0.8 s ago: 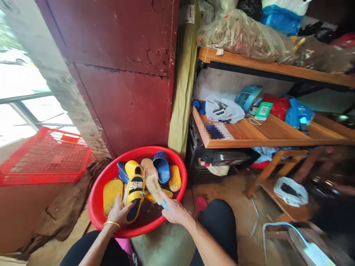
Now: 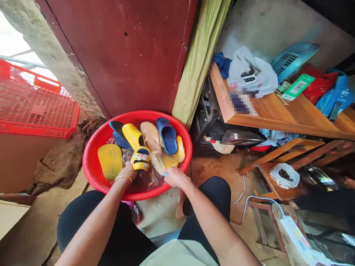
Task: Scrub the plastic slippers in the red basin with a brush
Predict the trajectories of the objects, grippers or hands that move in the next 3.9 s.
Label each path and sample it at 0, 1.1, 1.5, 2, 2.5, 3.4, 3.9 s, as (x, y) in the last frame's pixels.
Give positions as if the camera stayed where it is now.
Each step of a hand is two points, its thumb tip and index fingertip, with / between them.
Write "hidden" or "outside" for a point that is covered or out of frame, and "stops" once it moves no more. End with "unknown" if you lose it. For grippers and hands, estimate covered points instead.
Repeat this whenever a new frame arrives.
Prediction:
scrub brush with blue handle: (159, 165) (145, 160) (148, 143) (151, 140) (148, 159) (149, 152) (136, 145)
yellow cartoon slipper with blue insole: hidden (144, 166) (137, 166) (134, 155) (131, 143) (130, 146) (134, 154)
right hand: (168, 179)/(164, 178) (164, 174)/(155, 167) (160, 154)/(153, 149) (159, 161)/(154, 151) (165, 175)/(155, 166) (171, 170)/(161, 162) (161, 163)/(152, 151)

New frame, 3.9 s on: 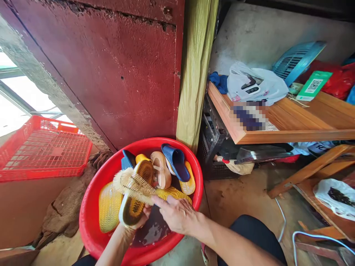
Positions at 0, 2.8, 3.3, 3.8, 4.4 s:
scrub brush with blue handle: (135, 188) (159, 179) (162, 179) (170, 178) (160, 165)
yellow cartoon slipper with blue insole: (136, 194) (142, 174) stops
yellow cartoon slipper with green insole: (175, 195) (175, 195) (175, 195) (163, 188) (145, 177)
right hand: (166, 207)/(155, 192) (181, 193)/(173, 181) (184, 192)/(175, 182) (191, 190)/(183, 183) (177, 188)/(170, 174)

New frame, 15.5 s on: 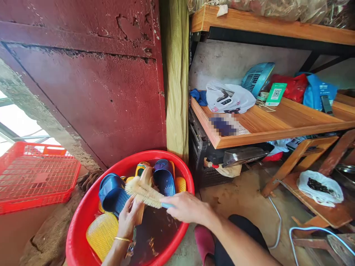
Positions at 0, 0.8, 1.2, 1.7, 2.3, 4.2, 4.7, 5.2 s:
scrub brush with blue handle: (145, 194) (162, 161) (165, 157) (167, 161) (165, 164) (155, 171) (154, 173) (145, 204)
yellow cartoon slipper with teal insole: (180, 185) (180, 185) (180, 185) (180, 185) (184, 204) (127, 199) (127, 196) (138, 194)
beige sandal with brown tread: (141, 191) (143, 182) stops
left hand: (142, 200)/(138, 194) (129, 189)/(123, 183) (183, 206)/(172, 197) (172, 203)/(169, 200) (179, 214)/(176, 206) (123, 208)/(123, 203) (124, 204)/(125, 200) (130, 202)/(129, 197)
right hand: (172, 208)/(162, 201) (174, 180)/(170, 170) (178, 178)/(174, 167) (181, 181)/(175, 171) (180, 183)/(174, 173) (165, 195)/(161, 183) (167, 197)/(162, 184) (160, 219)/(155, 209)

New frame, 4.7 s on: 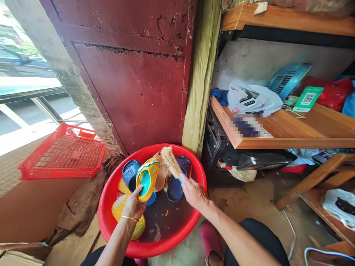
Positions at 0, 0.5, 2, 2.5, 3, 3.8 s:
scrub brush with blue handle: (172, 163) (163, 189) (179, 171) (179, 181) (176, 181) (169, 169)
yellow cartoon slipper with teal insole: (147, 180) (155, 180) (147, 163) stops
large yellow slipper with textured sole: (128, 215) (128, 215) (128, 215) (141, 213) (155, 211) (161, 193)
left hand: (145, 186)/(146, 183) (151, 185)/(149, 181) (141, 190)/(134, 185) unknown
right hand: (182, 187)/(178, 175) (176, 205)/(171, 195) (195, 186)/(186, 181) (195, 193)/(188, 191) (191, 193)/(183, 189) (183, 191)/(177, 179)

